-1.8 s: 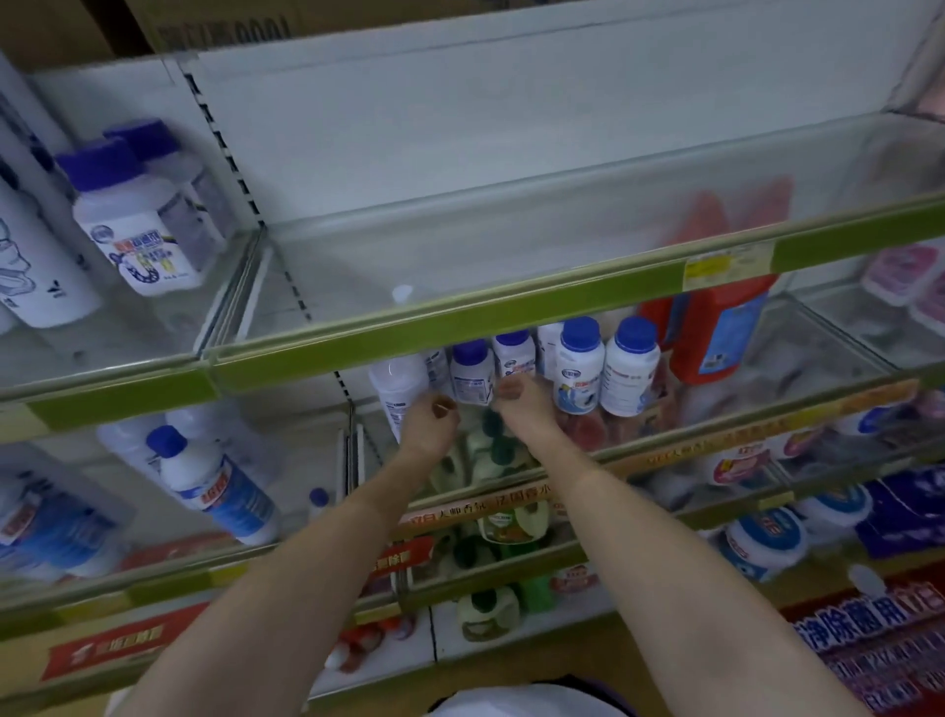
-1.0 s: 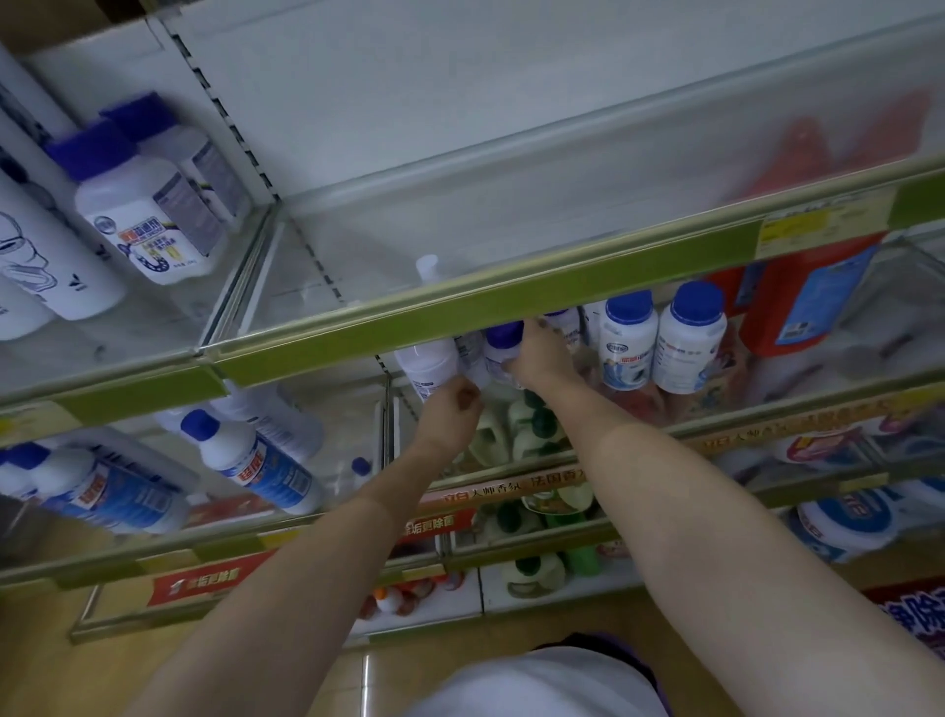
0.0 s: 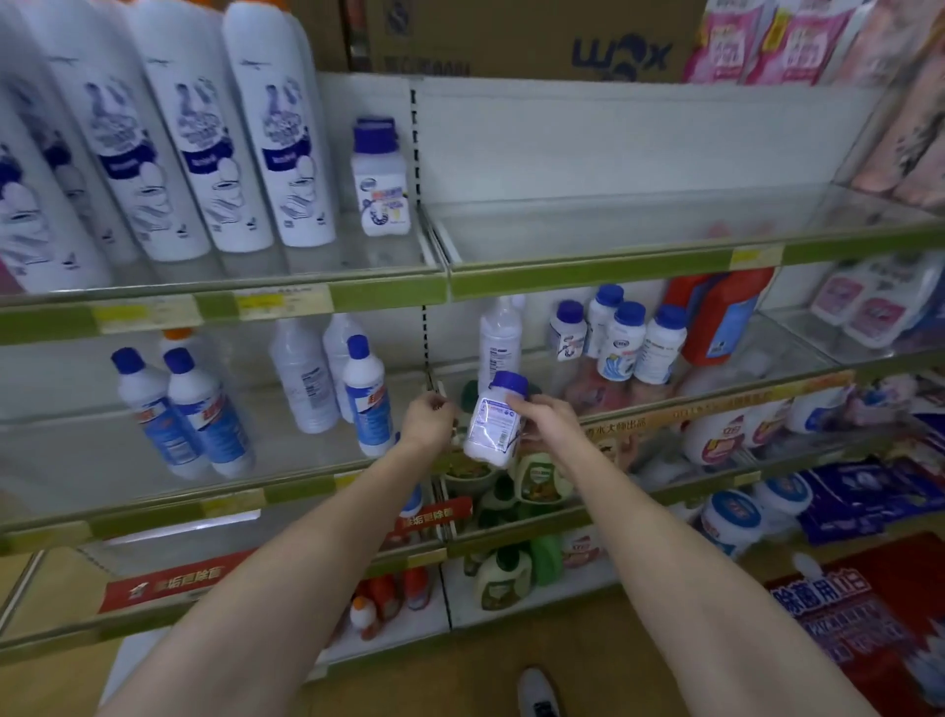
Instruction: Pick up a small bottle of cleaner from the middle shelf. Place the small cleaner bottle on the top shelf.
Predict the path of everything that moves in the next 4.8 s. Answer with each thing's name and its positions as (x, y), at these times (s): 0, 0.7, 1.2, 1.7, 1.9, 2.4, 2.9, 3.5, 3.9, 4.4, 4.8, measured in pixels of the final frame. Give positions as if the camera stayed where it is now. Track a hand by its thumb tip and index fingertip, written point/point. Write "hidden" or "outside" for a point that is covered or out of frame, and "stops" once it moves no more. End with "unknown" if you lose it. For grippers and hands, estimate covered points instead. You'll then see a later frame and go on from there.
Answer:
small white bottle with purple cap: (496, 420) (422, 415) (379, 396) (364, 193) (382, 194) stops
left hand: (450, 406)/(453, 406) (400, 378)/(416, 397) (384, 350)/(386, 364) (356, 134)/(332, 141) (394, 135)/(373, 149) (396, 180)/(366, 164) (366, 233)/(367, 238) (459, 384)/(466, 392) (536, 362)/(541, 365) (551, 347)/(556, 348) (544, 342)/(545, 343)
right hand: (496, 396)/(512, 402) (431, 359)/(436, 387) (425, 325)/(418, 349) (444, 197)/(436, 208) (450, 187)/(440, 200) (439, 207)/(442, 211) (468, 252)/(463, 251) (536, 392)/(532, 393) (575, 368)/(575, 362) (581, 351)/(584, 337) (549, 331)/(574, 334)

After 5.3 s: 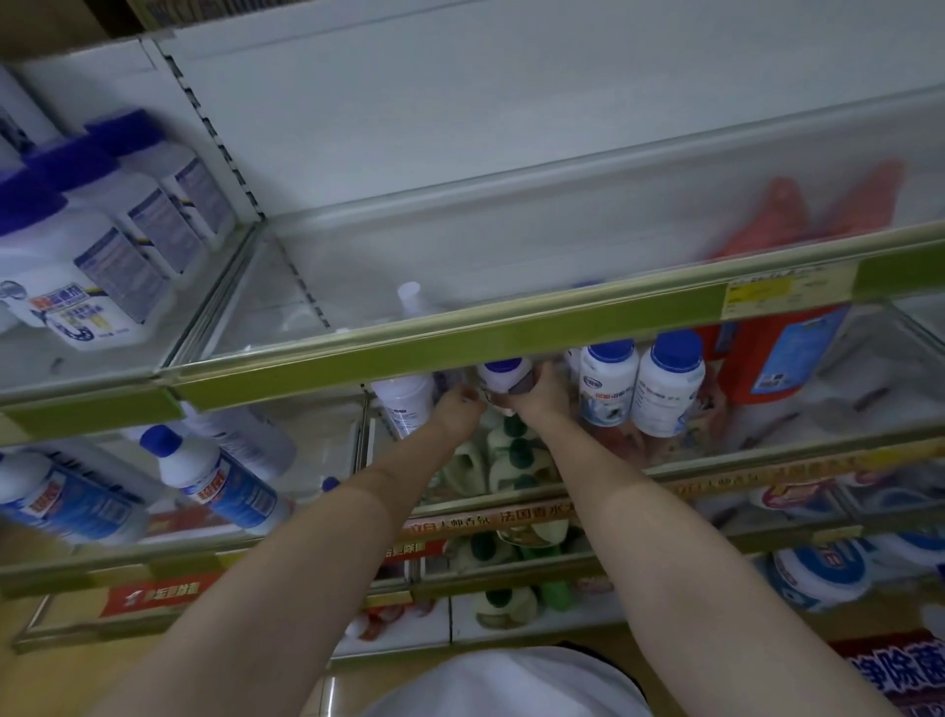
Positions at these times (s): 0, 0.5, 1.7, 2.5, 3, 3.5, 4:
small white bottle with purple cap: (506, 377) (512, 415) (189, 489) (214, 226) (213, 165) stops
left hand: (479, 404)/(477, 400) (466, 426)/(465, 419) (146, 471)/(174, 482) outside/(16, 276) outside/(0, 294) outside/(15, 378) (95, 522)/(116, 521)
right hand: (488, 391)/(528, 375) (493, 416)/(518, 410) (67, 528)/(168, 454) (147, 245)/(186, 183) (214, 275)/(218, 231) (129, 339)/(116, 329) (195, 517)/(201, 508)

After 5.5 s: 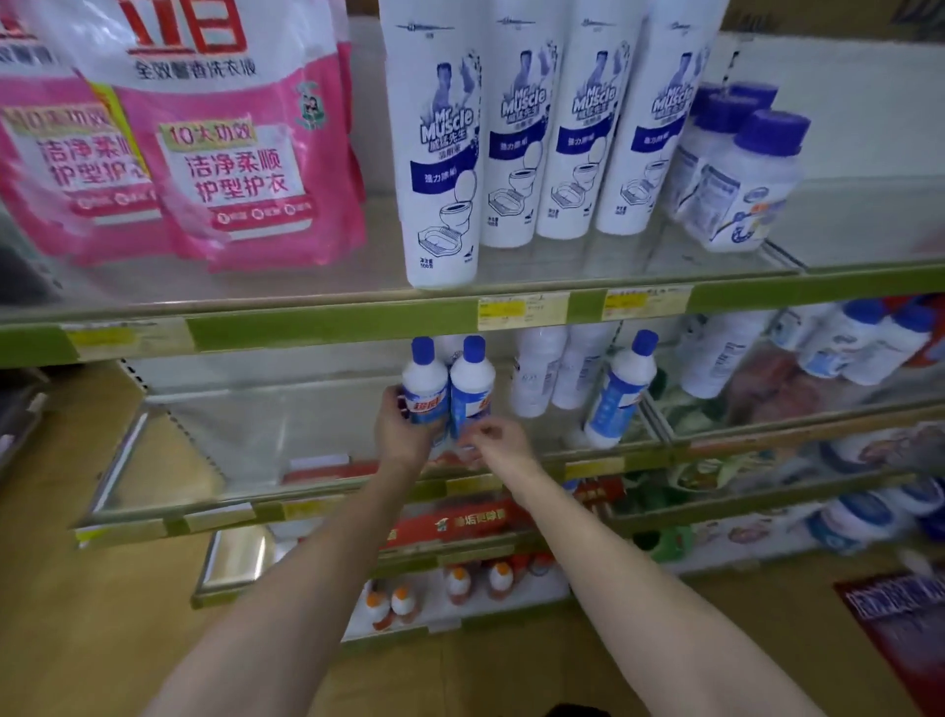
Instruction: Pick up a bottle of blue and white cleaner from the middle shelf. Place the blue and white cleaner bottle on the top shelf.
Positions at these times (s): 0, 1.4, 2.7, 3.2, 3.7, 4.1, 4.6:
blue and white cleaner bottle: (425, 390) (733, 534) outside (925, 102) (829, 104) (785, 93) (814, 90)
left hand: (448, 422)/(416, 397) (741, 484)/(703, 471) outside outside (939, 17)/(888, 7) (877, 14)/(835, 5) (855, 49)/(836, 37)
right hand: (469, 438)/(464, 434) (747, 607)/(704, 558) (920, 314)/(904, 265) (874, 185)/(902, 132) (790, 171)/(820, 133) (752, 166)/(772, 142) (798, 170)/(794, 162)

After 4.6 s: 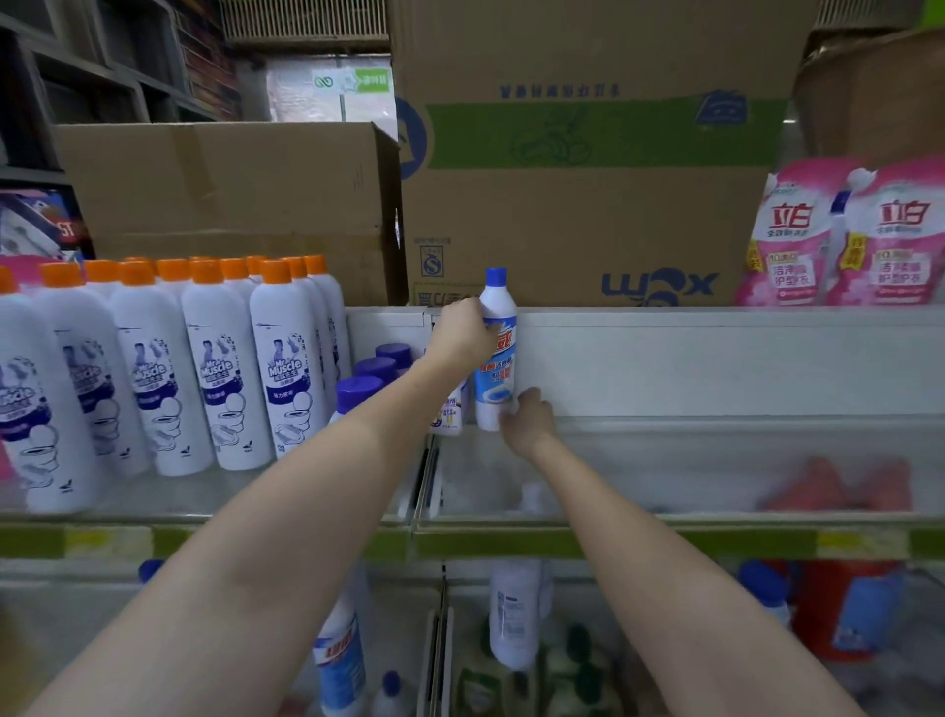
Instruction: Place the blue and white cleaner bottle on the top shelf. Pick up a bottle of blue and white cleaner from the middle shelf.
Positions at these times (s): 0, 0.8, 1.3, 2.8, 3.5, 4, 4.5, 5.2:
blue and white cleaner bottle: (340, 653) (340, 653) (340, 653) outside (365, 697) (376, 649) (444, 408) (502, 360)
left hand: (492, 326)/(485, 316) (535, 588)/(516, 596) (301, 698)/outside outside outside/(338, 710) outside/(340, 671) (452, 484)/(435, 437) (522, 417)/(490, 390)
right hand: (511, 413)/(523, 404) (618, 605)/(614, 626) (386, 706)/(389, 701) (371, 642)/(375, 657) (359, 618)/(376, 613) (359, 576)/(397, 573) (405, 348)/(447, 343) (472, 329)/(507, 314)

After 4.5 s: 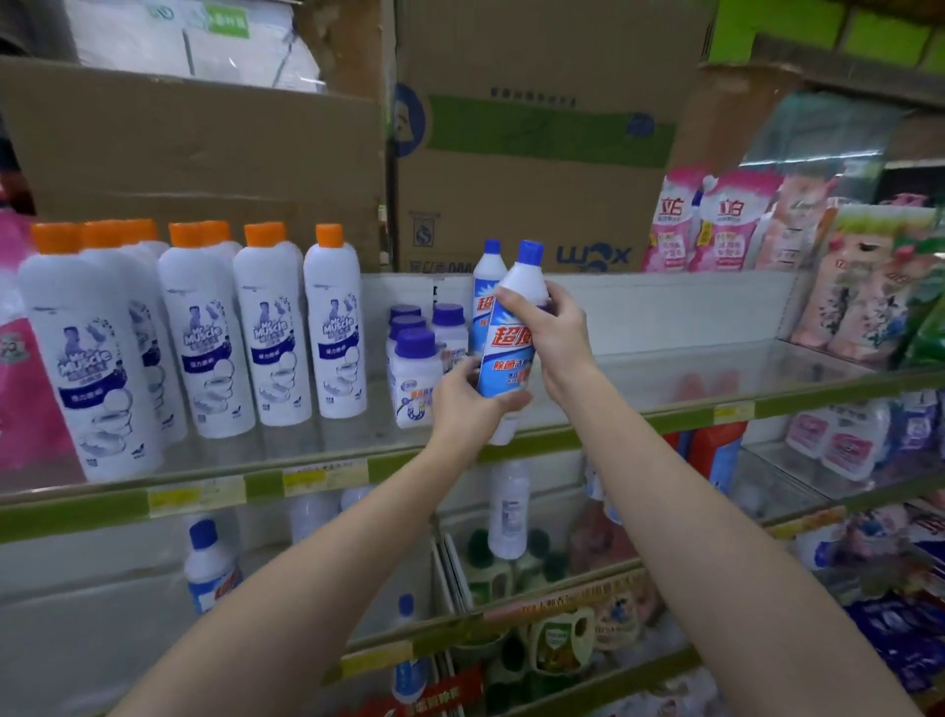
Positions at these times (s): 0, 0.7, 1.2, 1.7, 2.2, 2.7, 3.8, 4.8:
blue and white cleaner bottle: (511, 343) (519, 309) (512, 308) (501, 308) stops
blue and white cleaner bottle: (213, 569) (213, 569) (213, 569) (213, 569) (213, 569) (213, 569) (242, 604) (549, 463)
left hand: (529, 394)/(501, 366) (527, 357)/(496, 339) (522, 353)/(490, 340) (503, 376)/(490, 363) (451, 466)/(456, 465) (232, 637)/(237, 642) (157, 659)/(152, 644) (571, 544)/(555, 504)
right hand: (499, 296)/(515, 293) (496, 289)/(512, 277) (492, 291)/(508, 279) (523, 361)/(528, 360) (504, 467)/(504, 474) (352, 588)/(351, 591) (223, 610)/(256, 567) (533, 378)/(550, 384)

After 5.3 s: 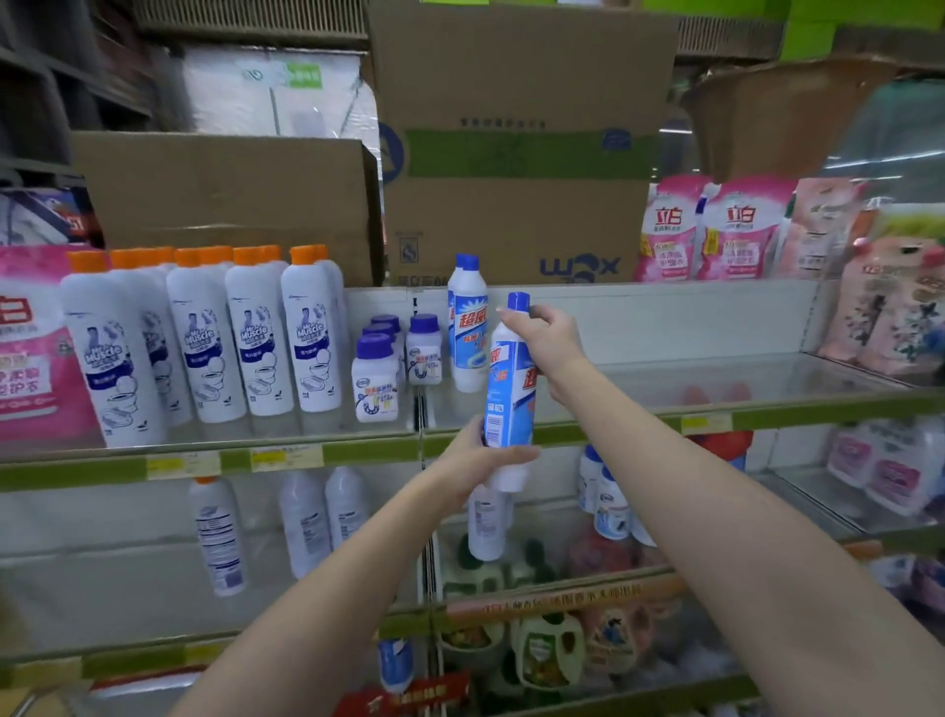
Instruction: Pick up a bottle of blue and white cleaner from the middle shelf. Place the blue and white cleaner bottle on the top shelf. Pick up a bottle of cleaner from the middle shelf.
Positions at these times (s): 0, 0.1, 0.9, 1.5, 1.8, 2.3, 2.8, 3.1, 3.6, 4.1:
blue and white cleaner bottle: (511, 392) (507, 370) (481, 339) (477, 334) stops
left hand: (541, 455)/(518, 426) (537, 425)/(502, 399) (497, 375)/(473, 361) (490, 371)/(473, 356) (462, 388)/(457, 378) (373, 500)/(369, 508) (203, 586)/(203, 585) (185, 581)/(175, 575) (213, 536)/(207, 520) (223, 543)/(211, 530)
right hand: (500, 314)/(510, 321) (490, 291)/(511, 296) (467, 304)/(484, 280) (462, 301)/(480, 284) (477, 329)/(496, 315) (421, 436)/(423, 439) (272, 548)/(269, 549) (251, 558)/(246, 552) (228, 574)/(251, 550) (208, 587)/(239, 565)

